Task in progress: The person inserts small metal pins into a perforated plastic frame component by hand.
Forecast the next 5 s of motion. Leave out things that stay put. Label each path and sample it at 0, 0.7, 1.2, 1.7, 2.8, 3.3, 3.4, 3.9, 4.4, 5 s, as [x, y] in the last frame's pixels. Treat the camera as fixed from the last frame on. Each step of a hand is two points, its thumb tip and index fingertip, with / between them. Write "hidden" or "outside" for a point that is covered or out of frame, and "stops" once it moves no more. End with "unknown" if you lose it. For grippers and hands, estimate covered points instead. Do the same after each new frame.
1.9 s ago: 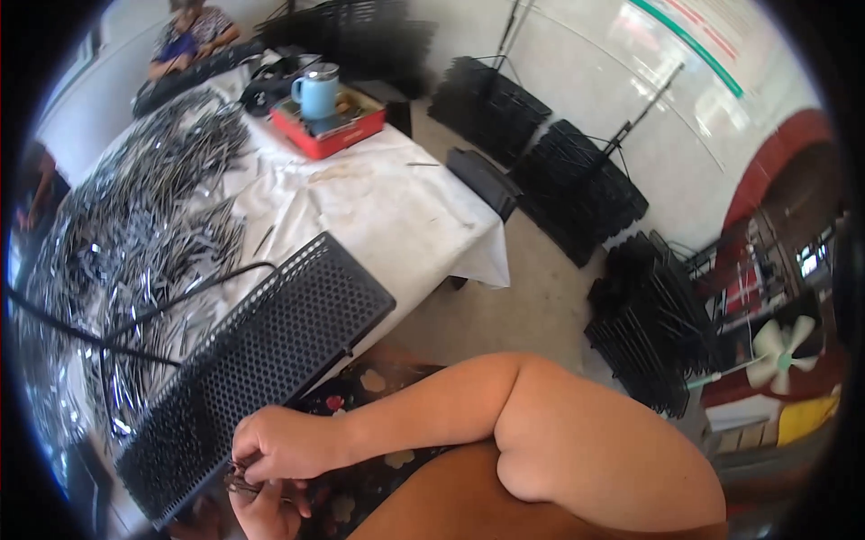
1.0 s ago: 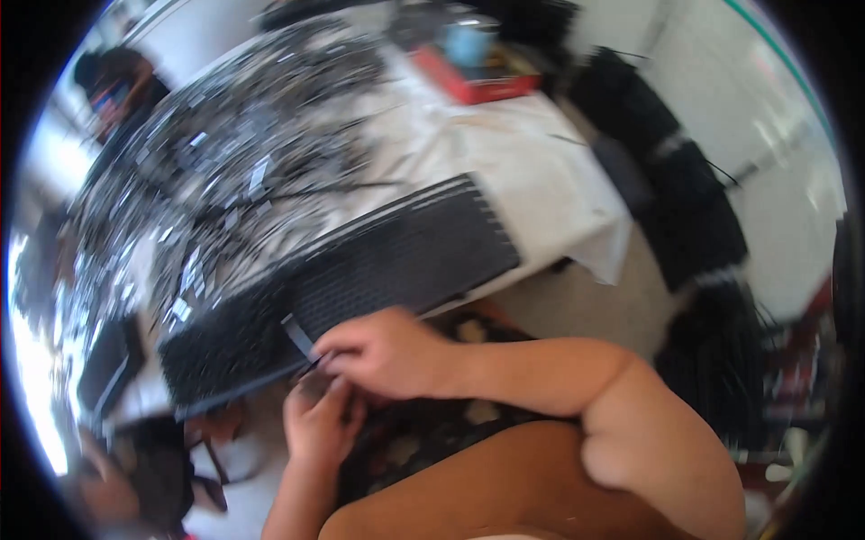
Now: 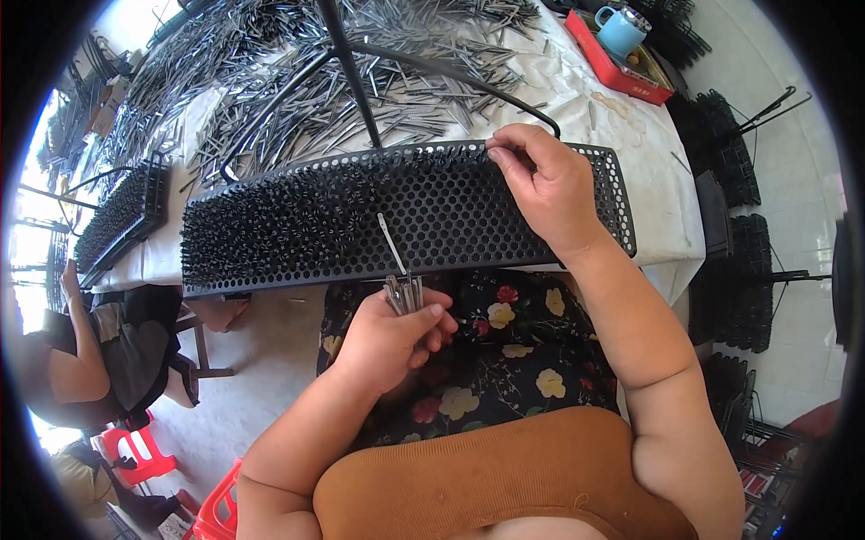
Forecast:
bundle of metal pins: [404, 293] [406, 295] [407, 294] [409, 293] [409, 296] [411, 296] [411, 296] [409, 296] [411, 297] [445, 372]
left hand: [437, 309]/[444, 302] [437, 310]/[445, 304] [438, 310]/[444, 303] [437, 312]/[445, 303] [439, 312]/[446, 306] [439, 313]/[446, 307] [439, 313]/[446, 307] [439, 313]/[446, 307] [439, 317]/[448, 310] [468, 409]/[481, 401]
right hand: [496, 152]/[502, 138] [498, 149]/[502, 132] [499, 152]/[501, 137] [503, 161]/[505, 146] [500, 153]/[508, 130] [533, 151]/[545, 136] [533, 152]/[545, 139] [519, 163]/[520, 146] [496, 155]/[490, 146] [427, 275]/[403, 259]

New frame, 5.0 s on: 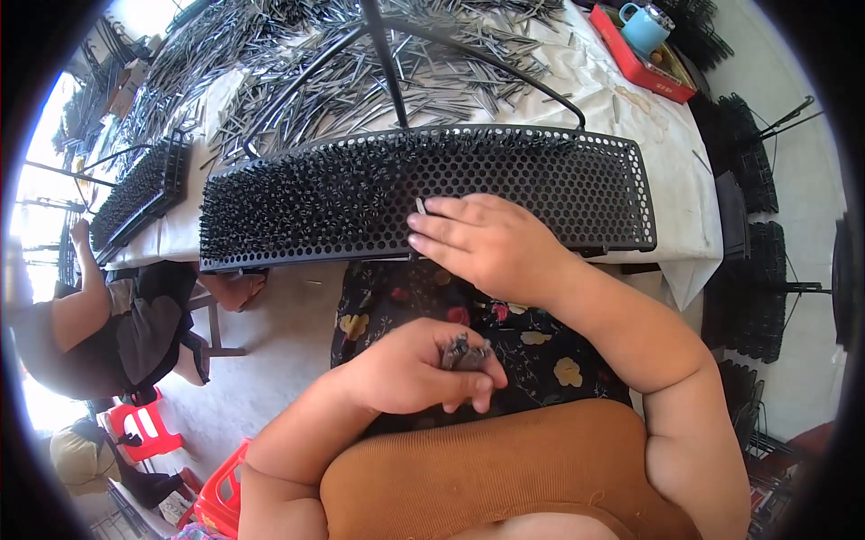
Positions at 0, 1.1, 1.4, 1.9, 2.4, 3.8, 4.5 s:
bundle of metal pins: [464, 354] [504, 269] [484, 268] [485, 265] [481, 265] [489, 267] [442, 284]
left hand: [485, 392]/[498, 385] [509, 292]/[522, 282] [498, 291]/[507, 286] [498, 291]/[505, 285] [501, 286]/[508, 281] [504, 279]/[514, 285] [471, 290]/[483, 287]
right hand: [450, 256]/[427, 238] [581, 150]/[567, 124] [581, 148]/[569, 130] [581, 142]/[575, 131] [560, 168]/[556, 150] [514, 251]/[510, 223] [513, 241]/[519, 226]

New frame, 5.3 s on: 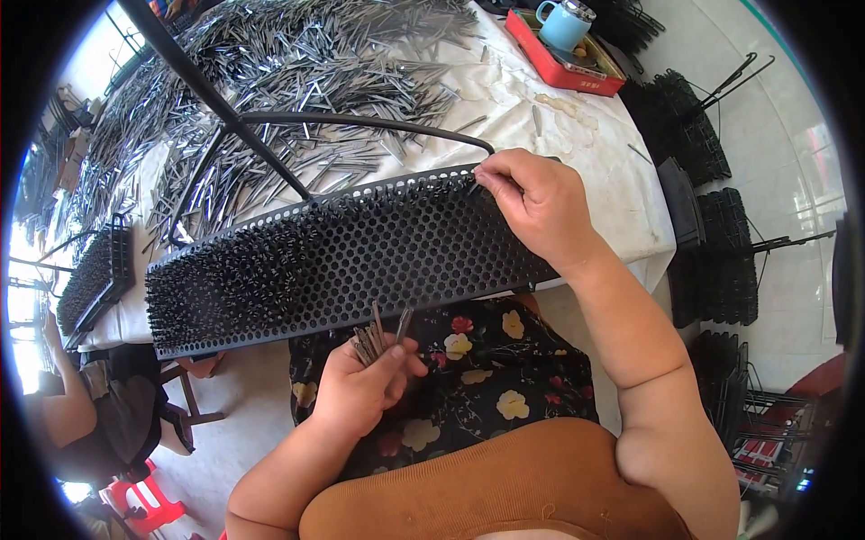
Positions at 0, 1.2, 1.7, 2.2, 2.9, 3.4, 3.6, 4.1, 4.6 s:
bundle of metal pins: [370, 343] [352, 341] [357, 334] [356, 334] [351, 337] [350, 338] [349, 340] [347, 340] [363, 332]
flat metal pin: hidden hidden hidden hidden [338, 234] [347, 259] [336, 248] [356, 305] [399, 283]
left hand: [398, 346]/[409, 345] [379, 343]/[395, 339] [382, 344]/[398, 342] [380, 343]/[396, 341] [375, 345]/[387, 348] [373, 345]/[386, 350] [372, 348]/[385, 353] [376, 351]/[382, 351] [386, 342]/[394, 343]
right hand: [483, 177]/[490, 171] [385, 253]/[383, 242] [345, 218]/[335, 209] [337, 235]/[313, 217] [373, 254]/[352, 240] [397, 310]/[376, 288] [402, 308]/[348, 265] [413, 322]/[390, 310] [424, 330]/[398, 322]

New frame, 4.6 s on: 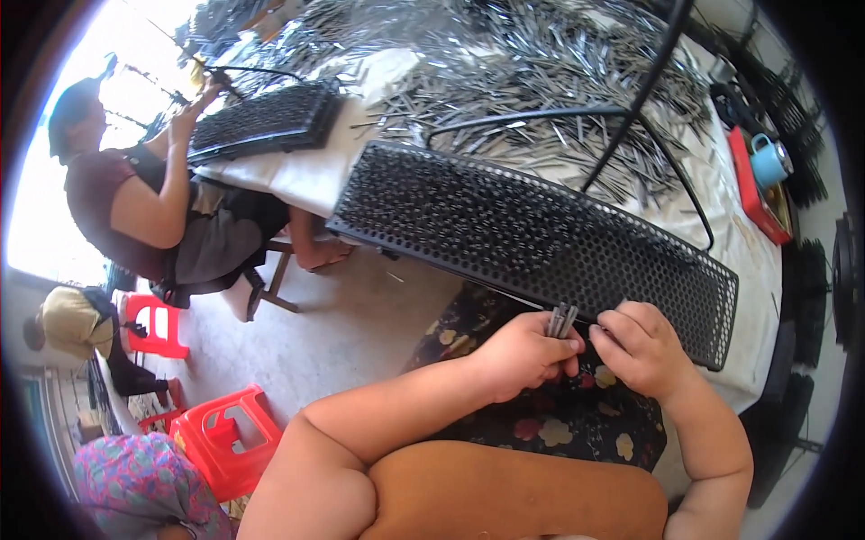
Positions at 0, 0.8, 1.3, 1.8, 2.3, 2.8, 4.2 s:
flat metal pin: [623, 302] [627, 219] hidden hidden hidden hidden hidden
small bunch of metal pins: hidden hidden hidden hidden [589, 314] [604, 301] [640, 224]
right hand: [610, 349]/[602, 331] [635, 221]/[645, 219] [615, 263]/[626, 248] [590, 327]/[584, 310] [596, 315]/[592, 293] [616, 288]/[619, 269] [642, 233]/[647, 221]

